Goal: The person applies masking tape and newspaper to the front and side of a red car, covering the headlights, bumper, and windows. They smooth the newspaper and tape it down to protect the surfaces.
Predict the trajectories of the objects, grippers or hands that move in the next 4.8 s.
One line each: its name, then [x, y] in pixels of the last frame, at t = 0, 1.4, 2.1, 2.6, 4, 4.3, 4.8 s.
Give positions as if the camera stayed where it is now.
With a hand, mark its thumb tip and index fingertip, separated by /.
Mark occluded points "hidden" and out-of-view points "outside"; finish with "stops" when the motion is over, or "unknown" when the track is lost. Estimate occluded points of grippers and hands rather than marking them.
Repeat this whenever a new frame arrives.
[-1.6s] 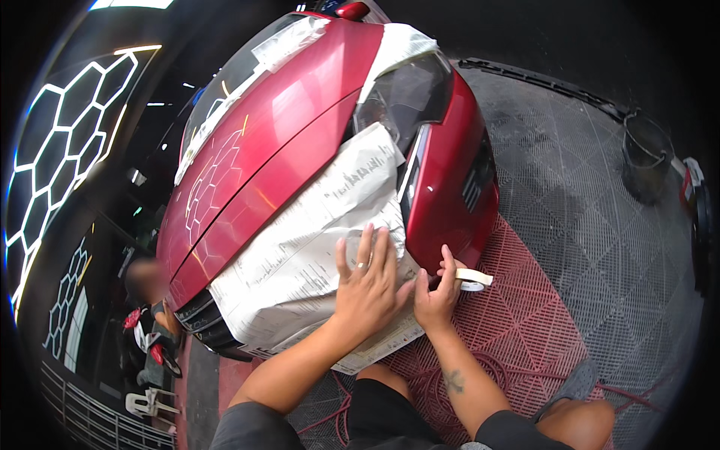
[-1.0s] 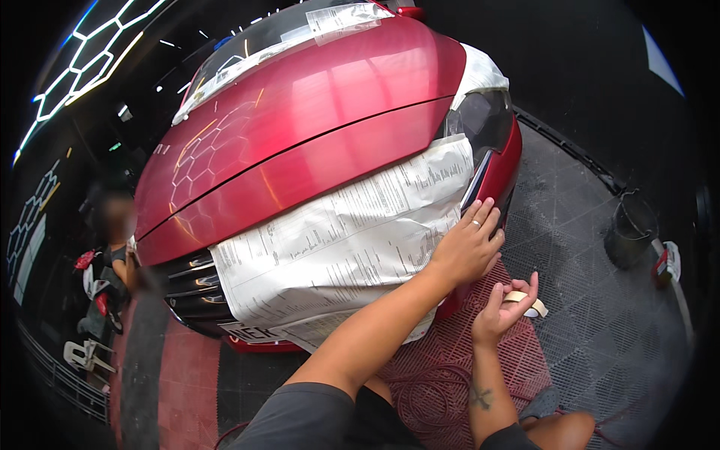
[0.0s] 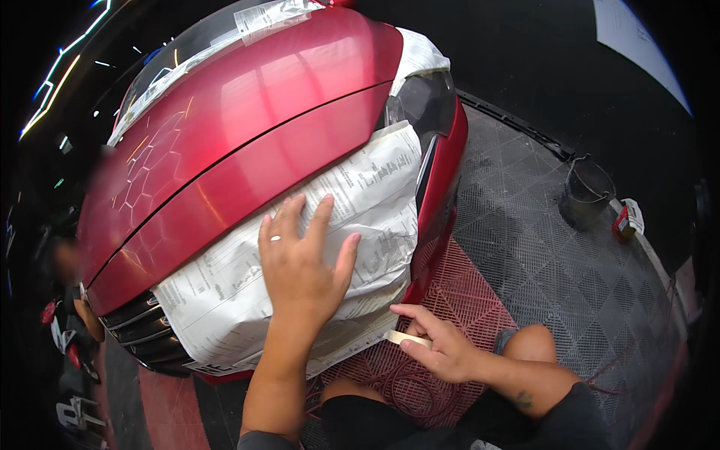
roll of cream masking tape: [407, 340] [442, 292] [439, 306] [455, 267] [470, 275] [474, 274] [572, 151]
left hand: [345, 237]/[325, 202] [368, 96]/[366, 92] [376, 138]/[367, 140] [462, 223]/[439, 203] [457, 281]/[445, 274] [461, 276]/[444, 263] [549, 149]/[546, 161]
right hand: [404, 347]/[396, 306] [446, 299]/[428, 301] [445, 313]/[422, 315] [476, 275]/[465, 271] [488, 288]/[475, 288] [492, 285]/[477, 287] [596, 132]/[572, 138]

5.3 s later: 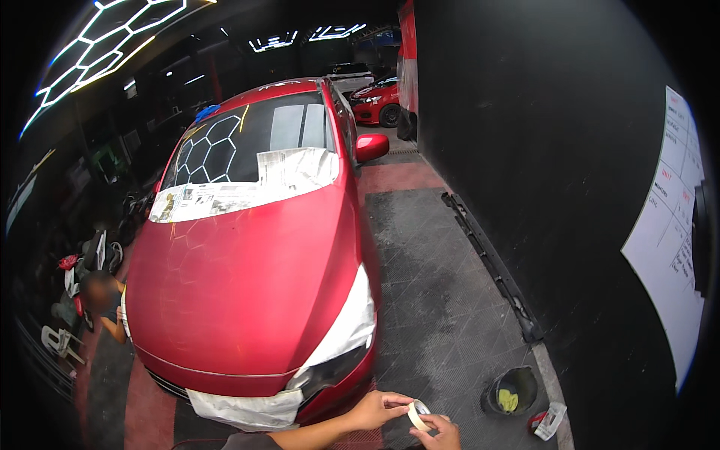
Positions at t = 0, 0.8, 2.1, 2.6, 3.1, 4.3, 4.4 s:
roll of cream masking tape: [419, 415] [492, 240] [426, 145] [424, 135] [424, 128] [383, 119] [380, 111]
left hand: [410, 407]/[414, 400] [483, 238]/[481, 239] [405, 128]/[404, 129] [386, 109]/[386, 109] [347, 80]/[345, 81] [372, 93]/[371, 92] [380, 100]/[379, 98]
right hand: [414, 430]/[423, 418] [494, 242]/[494, 240] [427, 146]/[427, 145] [447, 170]/[448, 171] [421, 127]/[421, 129] [381, 119]/[381, 121] [379, 110]/[378, 113]

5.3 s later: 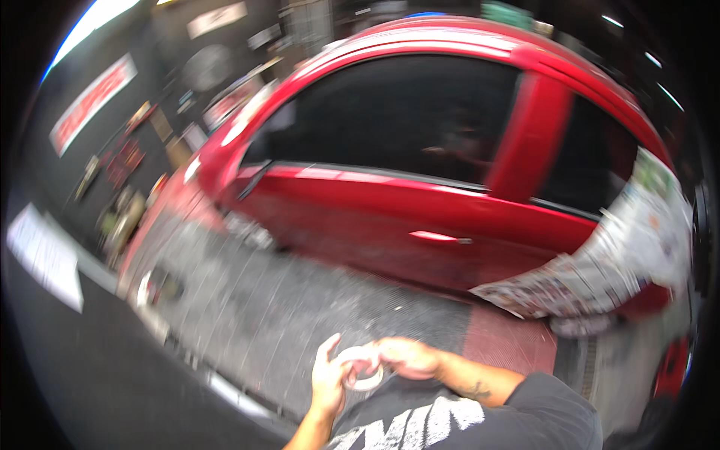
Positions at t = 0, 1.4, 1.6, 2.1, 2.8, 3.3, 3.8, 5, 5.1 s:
roll of cream masking tape: [360, 368] [149, 334] [130, 281] [138, 293] [139, 195] [158, 176] hidden [190, 135] [193, 132]
thin silver cutter blade: hidden [169, 210] [169, 207] [164, 176] [180, 167] [183, 175] [160, 193] [167, 201] [169, 191]
left hand: [349, 361]/[334, 337] [156, 321]/[157, 324] [139, 270]/[138, 272] [149, 287]/[150, 290] [148, 192]/[148, 194] [163, 183]/[163, 182] [205, 143]/[203, 145] [189, 144]/[192, 142] [194, 140]/[196, 137]
right hand: [383, 352]/[372, 364] [170, 213]/[170, 217] [170, 210]/[170, 214] [165, 177]/[165, 181] [177, 168]/[177, 172] [180, 177]/[181, 179] [158, 192]/[158, 194] [164, 201]/[164, 202] [165, 191]/[165, 193]

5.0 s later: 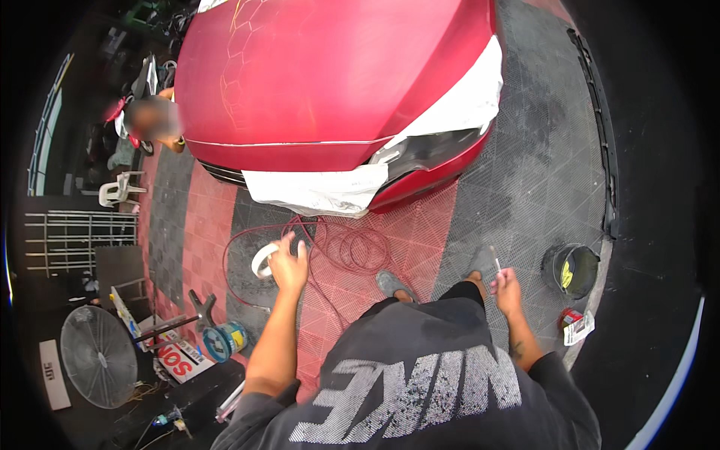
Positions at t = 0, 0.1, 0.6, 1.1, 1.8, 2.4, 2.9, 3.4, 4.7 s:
roll of cream masking tape: [266, 260] [262, 234] [276, 167] [269, 162] stops
thin silver cutter blade: [496, 263] [481, 257] [418, 193] [390, 151] [388, 142] hidden hidden hidden hidden
left hand: [304, 249]/[295, 241] [298, 216]/[288, 205] [296, 141]/[281, 130] [292, 134]/[282, 127] stops
right hand: [501, 273]/[501, 276] [486, 270]/[486, 271] [427, 203]/[426, 190] [417, 161]/[400, 152] [414, 150]/[399, 139] [406, 143]/[394, 137] [454, 232]/[444, 219] [451, 210]/[438, 200] [400, 140]/[391, 135]

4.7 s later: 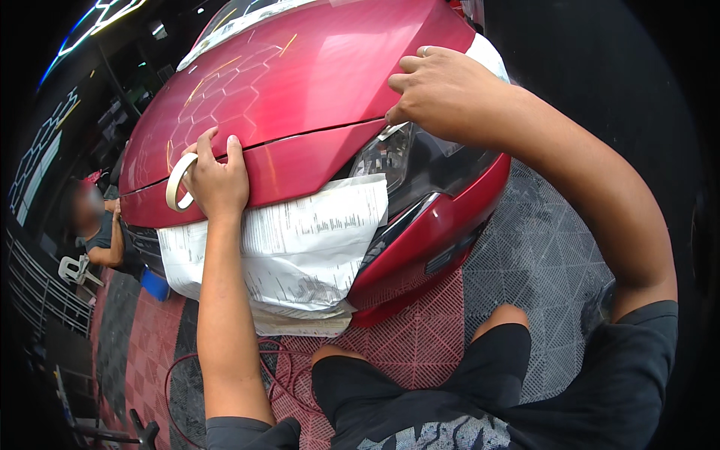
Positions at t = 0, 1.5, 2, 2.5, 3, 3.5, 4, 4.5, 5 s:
roll of cream masking tape: [181, 182] [398, 315] [431, 265] [436, 291] [438, 304] [452, 290] [470, 245] [592, 194] [464, 204]
strip of masking tape: hidden hidden hidden hidden hidden [402, 304] [413, 277] [377, 277] [384, 244]
left hand: [232, 138]/[214, 131] [314, 293]/[346, 237] [413, 294]/[401, 269] [412, 326]/[420, 278] [404, 314]/[411, 305] [382, 319]/[374, 308] [369, 291]/[360, 290] [336, 267]/[328, 264] [343, 231]/[329, 207]
right hand: [415, 109]/[396, 114] [462, 349]/[454, 293] [438, 304]/[437, 291] [447, 313]/[438, 312] [455, 329]/[446, 328] [460, 330]/[444, 294] [462, 250]/[451, 212] [607, 191]/[613, 188] [405, 243]/[406, 235]

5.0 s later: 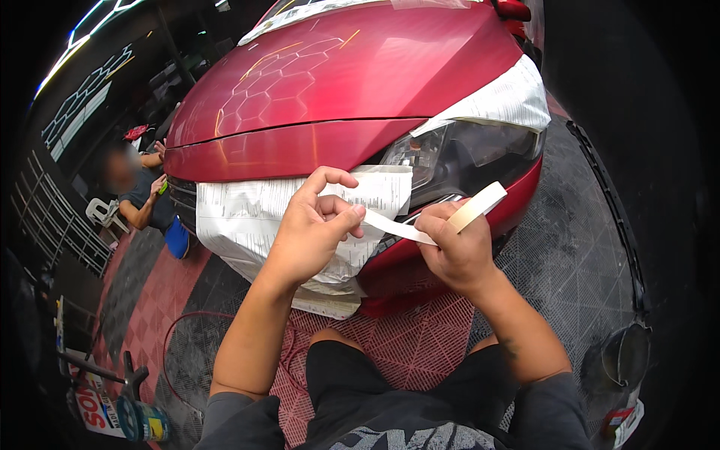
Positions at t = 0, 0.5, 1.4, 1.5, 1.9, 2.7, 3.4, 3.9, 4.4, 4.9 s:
roll of cream masking tape: [477, 207] [479, 171] [452, 83] [450, 81] [438, 77] [449, 85] [442, 83] [430, 75] [421, 79] [531, 128]
strip of masking tape: [398, 228] [398, 219] [379, 156] [378, 157] [375, 158] [379, 155] [379, 155] [382, 153] [381, 156] [389, 152]
left hand: [364, 209]/[356, 187] [357, 229]/[361, 217] [351, 188]/[349, 179] [350, 188]/[347, 179] [345, 186]/[344, 180] [351, 180]/[349, 176] [349, 183]/[347, 182] [351, 178]/[349, 175] [353, 182]/[350, 177] [369, 205]/[358, 172]
right hand: [418, 233]/[419, 223] [444, 230]/[435, 226] [423, 134]/[416, 135] [424, 136]/[417, 137] [417, 138]/[413, 133] [419, 136]/[422, 133] [423, 132]/[426, 133] [423, 128]/[428, 128] [420, 128]/[422, 131] [481, 156]/[474, 134]

